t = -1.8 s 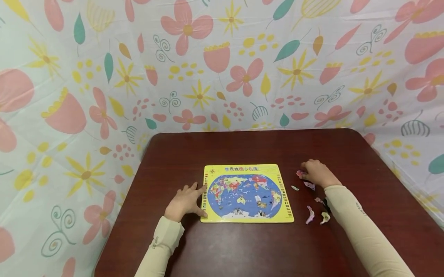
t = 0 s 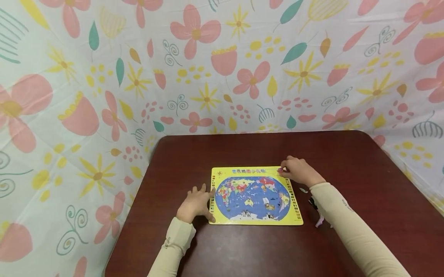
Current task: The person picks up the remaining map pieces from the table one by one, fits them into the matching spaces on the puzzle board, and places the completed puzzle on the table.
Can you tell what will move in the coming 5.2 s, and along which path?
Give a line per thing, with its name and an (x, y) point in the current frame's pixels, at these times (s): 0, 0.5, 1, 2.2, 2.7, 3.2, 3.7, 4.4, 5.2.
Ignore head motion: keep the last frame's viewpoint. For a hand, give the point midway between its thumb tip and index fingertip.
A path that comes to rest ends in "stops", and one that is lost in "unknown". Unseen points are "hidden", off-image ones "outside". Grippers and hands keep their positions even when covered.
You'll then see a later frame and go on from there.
red map puzzle piece: (280, 170) (267, 178) stops
small pale green map puzzle piece: hidden hidden hidden hidden hidden (301, 189) (300, 189) (289, 183) (271, 186)
right hand: (288, 173) (274, 178) (270, 182) (278, 177) (296, 179) (308, 189) (308, 189) (297, 186) (279, 186)

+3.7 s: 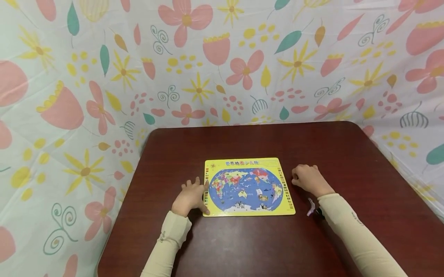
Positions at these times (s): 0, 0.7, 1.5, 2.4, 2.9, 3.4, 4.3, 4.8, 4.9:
small pale green map puzzle piece: (293, 181) (282, 175) (265, 178) (266, 178) hidden hidden hidden hidden hidden
right hand: (302, 180) (291, 178) (274, 178) (273, 180) (282, 177) (294, 178) (313, 176) (316, 177) (317, 177)

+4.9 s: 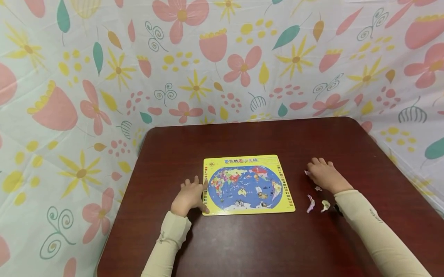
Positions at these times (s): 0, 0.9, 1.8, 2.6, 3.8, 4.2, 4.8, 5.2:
wide pink-purple map puzzle piece: (307, 174) (306, 184) (306, 184) (297, 179) (262, 175) stops
right hand: (316, 174) (312, 182) (313, 185) (306, 179) (273, 177) stops

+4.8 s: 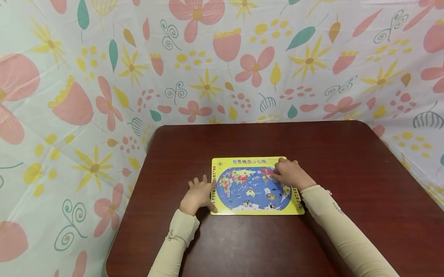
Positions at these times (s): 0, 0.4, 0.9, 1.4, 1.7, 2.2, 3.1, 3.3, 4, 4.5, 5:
long curved pink map puzzle piece: (321, 207) (321, 207) (321, 207) (321, 207) (321, 207) (321, 207) (320, 206) (320, 204) (320, 200) (321, 200) (308, 193)
right hand: (281, 178) (281, 177) (285, 176) (300, 182) (307, 188) (319, 202) (324, 208) (324, 208) (322, 201) (325, 202) (312, 196)

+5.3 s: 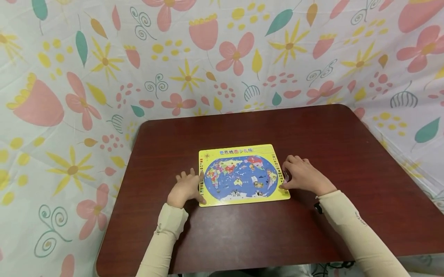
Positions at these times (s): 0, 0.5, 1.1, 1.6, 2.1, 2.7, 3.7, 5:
long curved pink map puzzle piece: (286, 178) (276, 179) (270, 180) stops
right hand: (289, 181) (281, 179) (273, 182) (273, 183) (277, 184) (279, 181) (306, 180) (319, 178)

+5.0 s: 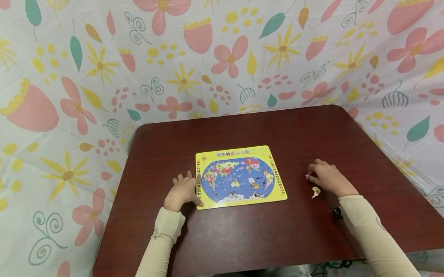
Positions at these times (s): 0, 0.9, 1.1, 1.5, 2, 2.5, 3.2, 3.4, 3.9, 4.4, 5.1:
small pink-white map puzzle piece: (307, 177) (286, 173) (282, 173) (274, 174) (267, 175) stops
right hand: (315, 178) (294, 173) (290, 173) (281, 176) (273, 176) (272, 175) (272, 175) (273, 175) (285, 174) (304, 178) (317, 190)

